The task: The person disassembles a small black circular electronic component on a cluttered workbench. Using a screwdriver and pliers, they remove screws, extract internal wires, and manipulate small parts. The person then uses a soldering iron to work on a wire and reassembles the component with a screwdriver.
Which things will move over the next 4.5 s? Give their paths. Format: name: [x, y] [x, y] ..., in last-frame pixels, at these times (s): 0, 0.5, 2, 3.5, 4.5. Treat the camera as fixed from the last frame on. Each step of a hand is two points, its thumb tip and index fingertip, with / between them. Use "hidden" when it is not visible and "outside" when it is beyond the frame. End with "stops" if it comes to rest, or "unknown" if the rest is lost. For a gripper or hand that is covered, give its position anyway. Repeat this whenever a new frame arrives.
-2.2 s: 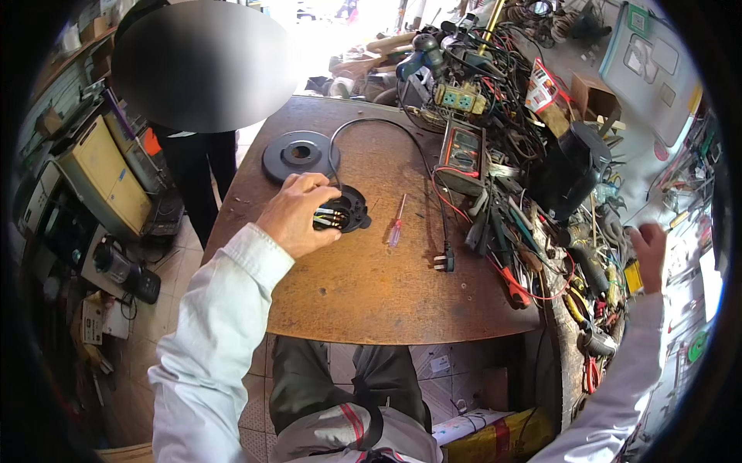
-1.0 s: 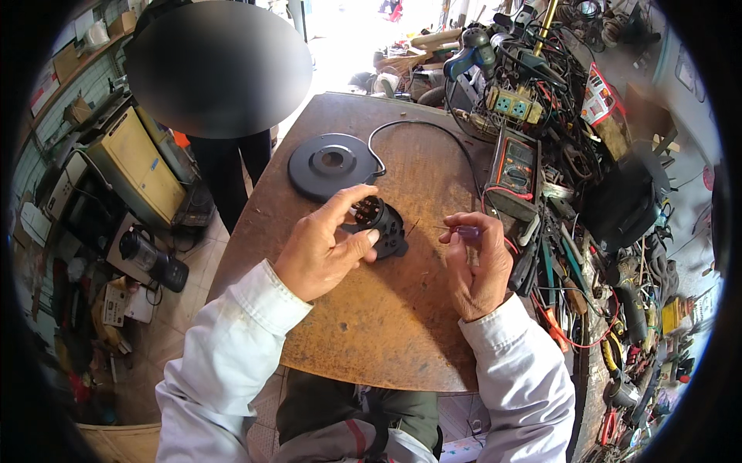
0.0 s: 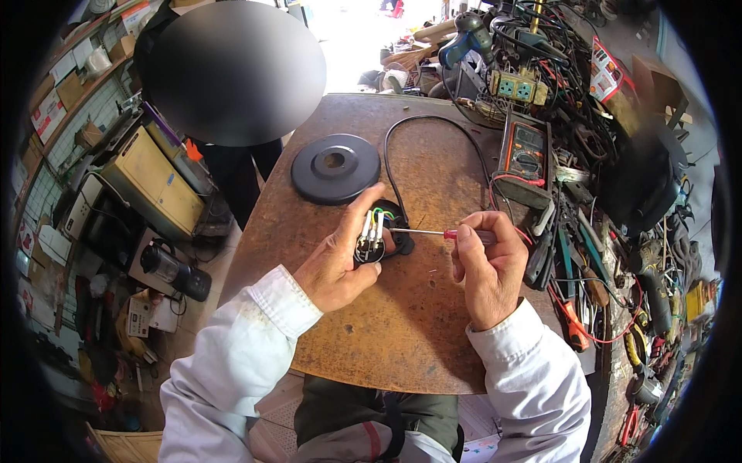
small black round connector with wires and power cord: [369, 247] [363, 242] [368, 239] [365, 275] [376, 277]
left hand: [376, 265]/[383, 194] [380, 258]/[376, 198] [379, 253]/[388, 222] [383, 265]/[387, 276] [388, 240]/[389, 270]
right hand: [461, 229]/[463, 228] [449, 233]/[446, 234] [444, 244]/[449, 231] [409, 255]/[413, 254] [408, 249]/[409, 265]

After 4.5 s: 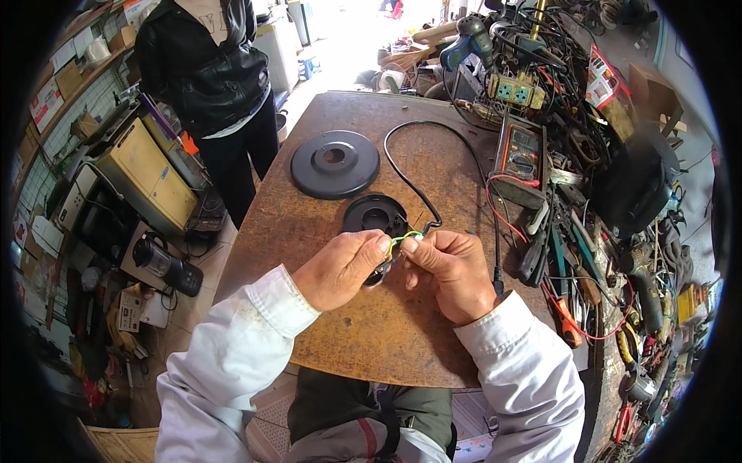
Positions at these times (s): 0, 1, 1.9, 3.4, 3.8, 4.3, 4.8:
small black round connector with wires and power cord: [374, 271] [372, 267] [379, 283] [379, 292] [343, 238] [341, 234] [335, 238]
left hand: [388, 235]/[388, 265] [376, 230]/[384, 266] [392, 254]/[384, 274] [390, 266]/[374, 281] [337, 187]/[356, 231] [332, 187]/[351, 220] [332, 198]/[343, 225]
right hand: [407, 244]/[407, 260] [421, 237]/[433, 232] [394, 276]/[393, 274] [406, 285]/[405, 294] [496, 188]/[486, 194] [577, 191]/[573, 192] [551, 331]/[556, 322]

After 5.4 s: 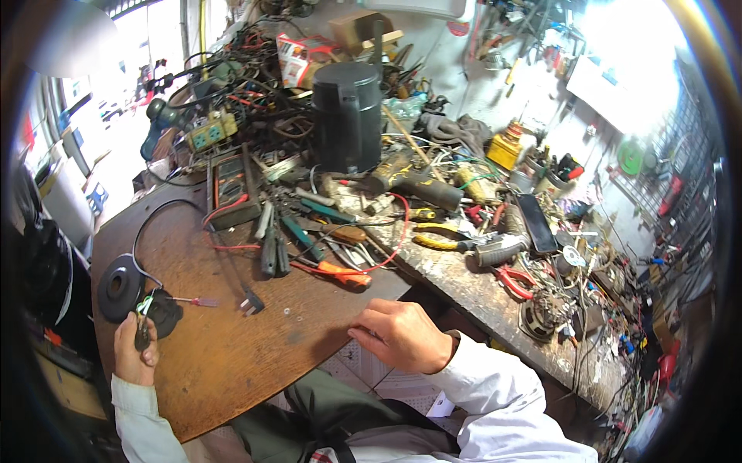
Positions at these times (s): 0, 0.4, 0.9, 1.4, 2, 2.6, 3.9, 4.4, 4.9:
small black round connector with wires and power cord: [143, 335] [143, 335] [147, 332] [152, 332] [136, 315] [140, 323] [143, 327] stops
red-handled needle-nose pliers: [511, 279] [511, 279] [501, 270] [494, 269] [248, 267] [182, 304] [184, 309] stops
left hand: [126, 312]/[140, 323] [127, 310]/[141, 320] [134, 310]/[149, 321] [142, 314]/[158, 322] [144, 322]/[143, 299] [151, 320]/[149, 313] [155, 323]/[153, 314] stops
right hand: [357, 336]/[360, 326] [421, 332]/[429, 327] [507, 281]/[511, 278] [506, 273]/[508, 267] [264, 281]/[247, 263] [201, 305]/[191, 294] [204, 308]/[193, 298] [202, 307]/[192, 298] [204, 310]/[197, 303]

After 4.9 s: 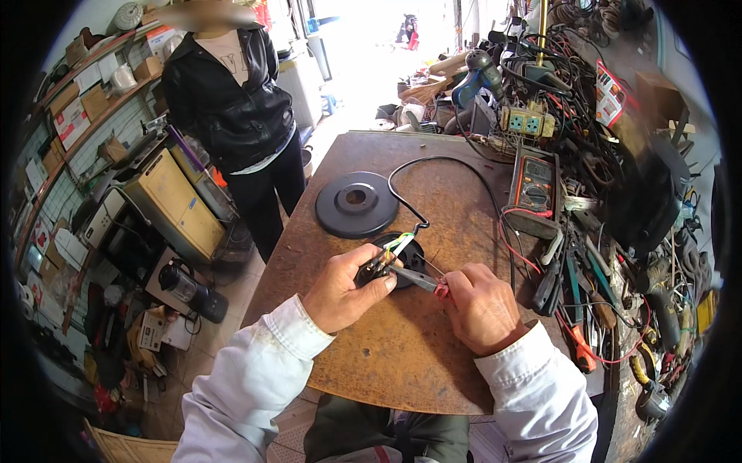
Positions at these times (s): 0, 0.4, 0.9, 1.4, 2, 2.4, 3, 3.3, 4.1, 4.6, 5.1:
small black round connector with wires and power cord: [374, 269] [375, 271] [371, 274] [368, 277] [367, 279] [370, 276] [374, 279] [371, 280] [372, 284] [372, 287] [372, 280]
red-handled needle-nose pliers: [437, 288] [435, 293] [433, 300] [430, 304] [428, 307] [431, 301] [432, 303] [431, 304] [433, 303] [429, 308] [437, 297]
left hand: [397, 281]/[394, 269] [407, 287]/[389, 277] [408, 293]/[390, 268] [407, 296]/[381, 276] [406, 298]/[384, 274] [401, 296]/[394, 276] [407, 301]/[387, 295] [410, 301]/[393, 293] [410, 306]/[387, 298] [408, 306]/[386, 298] [409, 298]/[383, 294]
right hand: [451, 294]/[450, 284] [448, 297]/[449, 290] [446, 308]/[442, 293] [442, 314]/[438, 297] [442, 318]/[437, 299] [444, 311]/[443, 299] [443, 309]/[445, 303] [440, 311]/[442, 302] [443, 309]/[439, 294] [442, 312]/[443, 305] [447, 303]/[446, 293]

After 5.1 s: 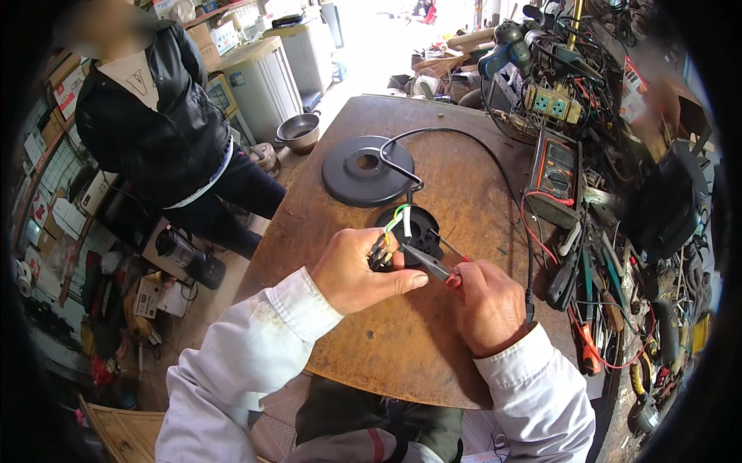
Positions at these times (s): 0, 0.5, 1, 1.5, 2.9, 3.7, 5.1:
small black round connector with wires and power cord: [381, 255] [388, 256] [391, 261] [390, 261] [394, 267] [390, 261] [392, 256]
red-handled needle-nose pliers: [450, 278] [453, 279] [446, 283] [445, 282] [445, 283] [442, 281] [510, 219]
left hand: [422, 278]/[393, 272] [416, 275]/[396, 259] [425, 284]/[405, 267] [427, 282]/[411, 266] [427, 288]/[406, 264] [431, 278]/[413, 263] [402, 236]/[416, 251]
right hand: [460, 286]/[460, 275] [465, 288]/[460, 264] [459, 292]/[457, 272] [457, 293]/[456, 273] [456, 295]/[453, 274] [449, 291]/[449, 283] [519, 231]/[520, 228]

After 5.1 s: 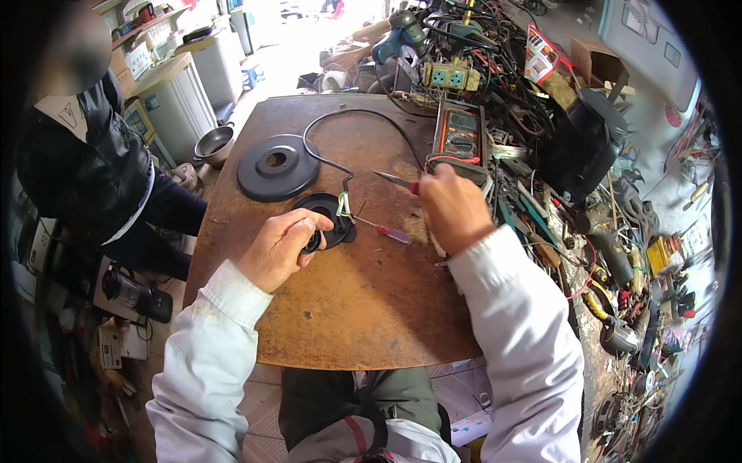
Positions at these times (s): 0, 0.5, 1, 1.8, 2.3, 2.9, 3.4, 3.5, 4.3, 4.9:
small screwdriver with translucent purple and red handle: [384, 229] [385, 229] [383, 259] [409, 202] [399, 211] [395, 214] [392, 223] [391, 223] [393, 225] [384, 233]
red-handled needle-nose pliers: [415, 186] [395, 190] stops
left hand: [314, 220]/[332, 232] [298, 209]/[332, 212] [286, 198]/[319, 216] [293, 192]/[333, 211] [298, 193]/[338, 215] [301, 193]/[339, 216] [303, 195]/[338, 221] [301, 195]/[338, 222] [303, 197]/[338, 224] [303, 197]/[333, 233]
right hand: [428, 196]/[429, 194] [389, 233]/[402, 227] [376, 273]/[400, 259] [421, 201]/[421, 192] [410, 211]/[409, 201] [404, 217]/[406, 208] [398, 234]/[402, 222] [397, 233]/[401, 222] [399, 214]/[394, 212] [388, 219]/[383, 215]

